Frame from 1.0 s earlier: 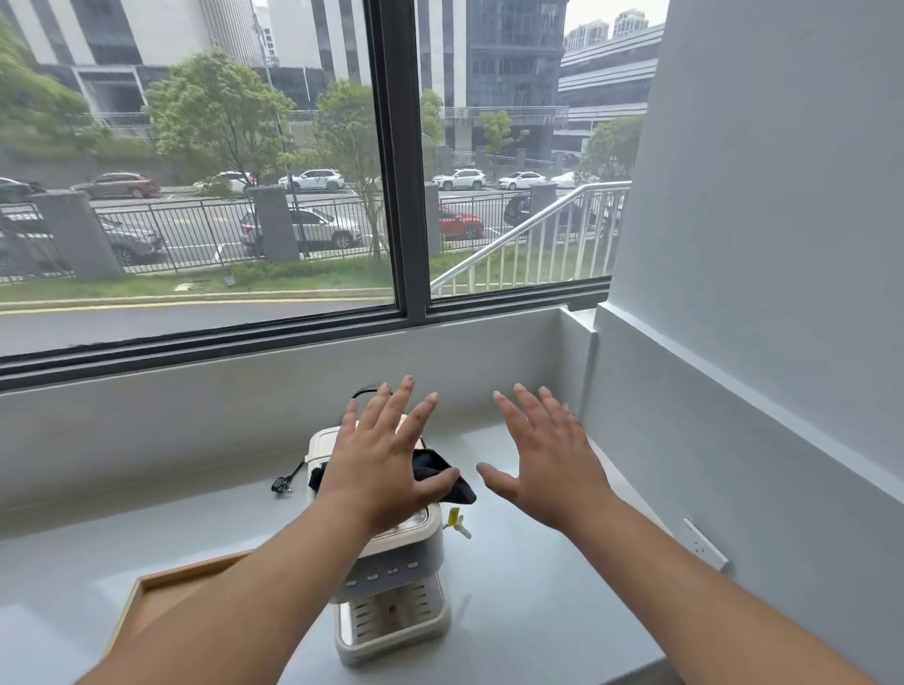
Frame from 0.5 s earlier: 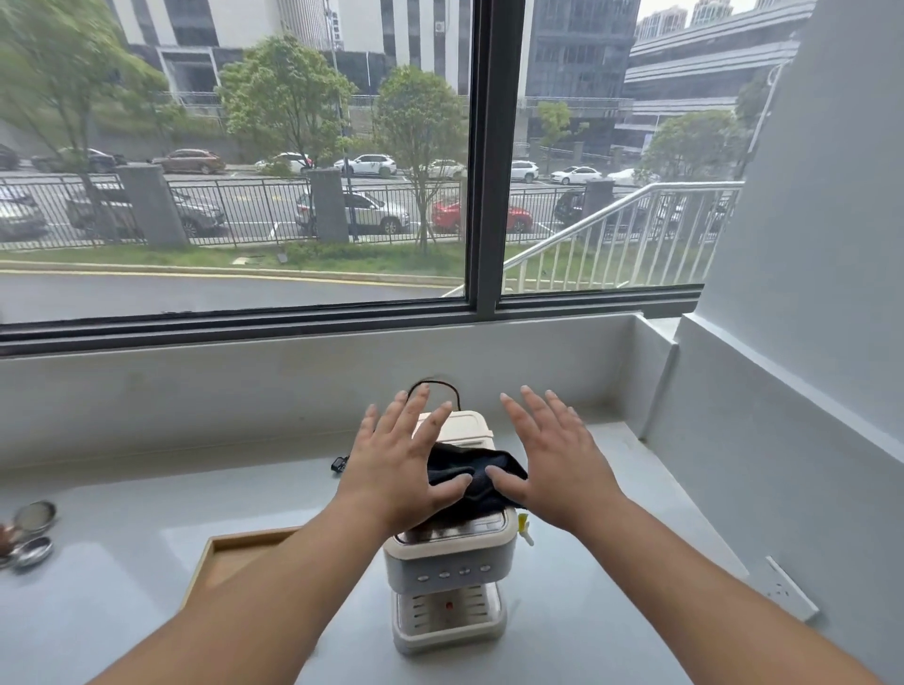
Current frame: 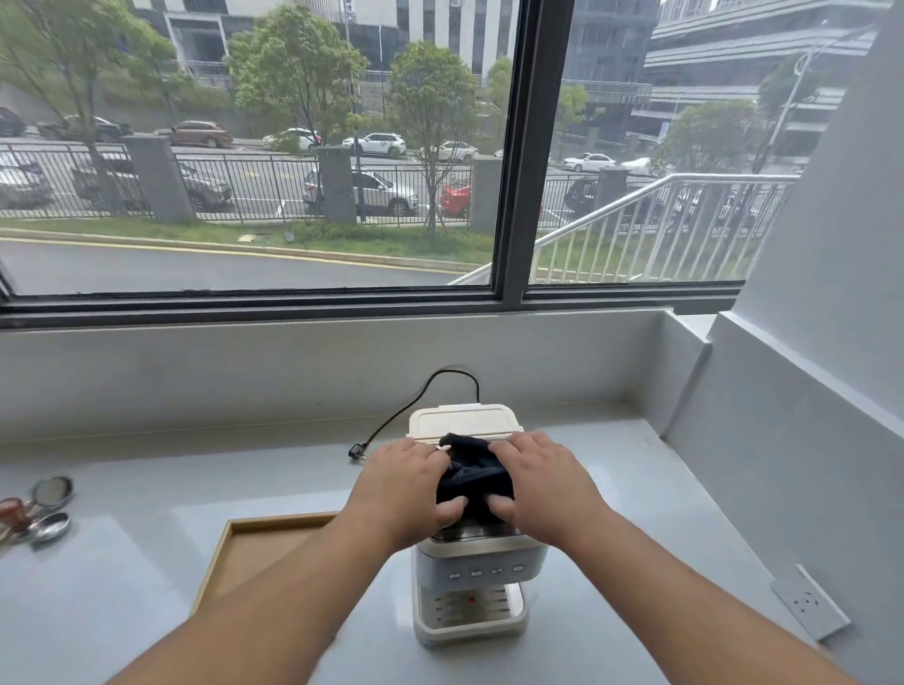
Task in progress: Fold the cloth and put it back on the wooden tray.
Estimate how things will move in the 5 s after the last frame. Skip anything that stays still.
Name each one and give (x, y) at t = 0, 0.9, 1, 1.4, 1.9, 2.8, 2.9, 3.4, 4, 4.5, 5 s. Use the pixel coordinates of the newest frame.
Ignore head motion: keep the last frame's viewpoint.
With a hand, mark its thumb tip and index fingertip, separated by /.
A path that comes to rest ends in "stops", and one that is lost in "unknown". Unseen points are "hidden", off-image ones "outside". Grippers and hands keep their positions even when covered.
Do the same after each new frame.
dark navy cloth: (473, 476) (452, 450) (437, 445) (398, 425) (338, 434) (354, 374) (350, 373) (352, 371) (344, 398) (342, 399) (334, 396)
left hand: (463, 497)/(443, 469) (388, 437)/(380, 428) (372, 427)/(368, 423) (306, 384)/(306, 388) (249, 383)/(263, 379) (223, 384)/(267, 441) (225, 377)/(275, 430) (242, 371)/(294, 431) (232, 365)/(246, 368) (234, 356)/(226, 357) (233, 355)/(235, 336)
right hand: (488, 495)/(492, 451) (413, 369)/(416, 386) (392, 357)/(406, 376) (306, 361)/(349, 374) (334, 407)/(336, 406) (296, 320)/(283, 340) (292, 315)/(272, 339) (291, 304)/(250, 331) (354, 375)/(344, 366) (392, 346)/(405, 325) (416, 342)/(387, 333)

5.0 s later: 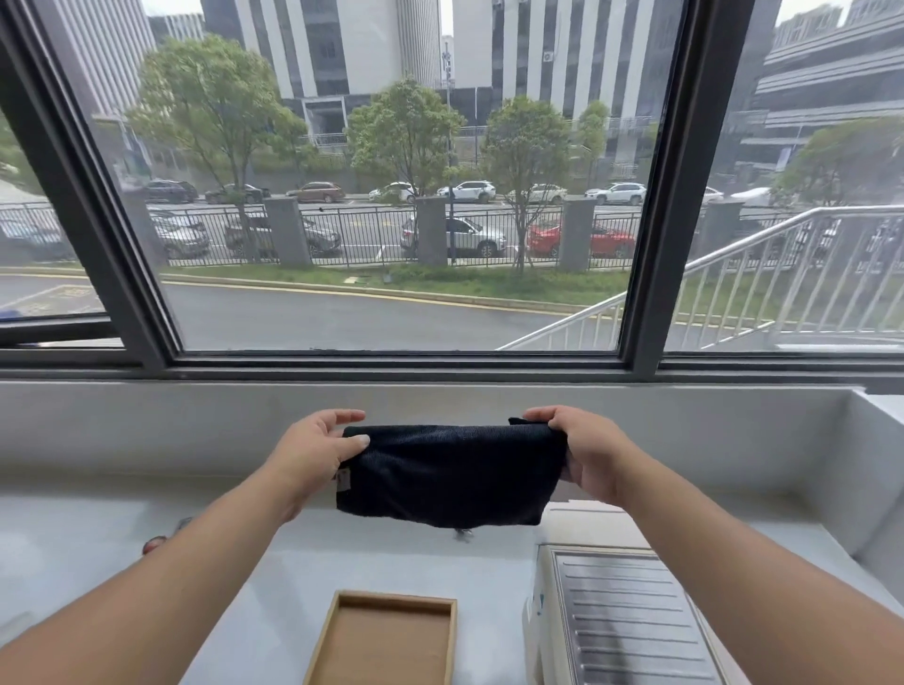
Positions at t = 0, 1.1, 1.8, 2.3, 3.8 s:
dark navy cloth: (449, 473) (412, 487) (367, 496) (336, 502) (377, 648)
left hand: (365, 440)/(368, 419) (316, 476)/(313, 487) (339, 451)/(332, 456) (339, 439)/(340, 452) (343, 647)/(355, 623)
right hand: (553, 434)/(521, 422) (483, 420)/(484, 431) (375, 447)/(380, 456) (350, 472)/(351, 458) (412, 651)/(410, 630)

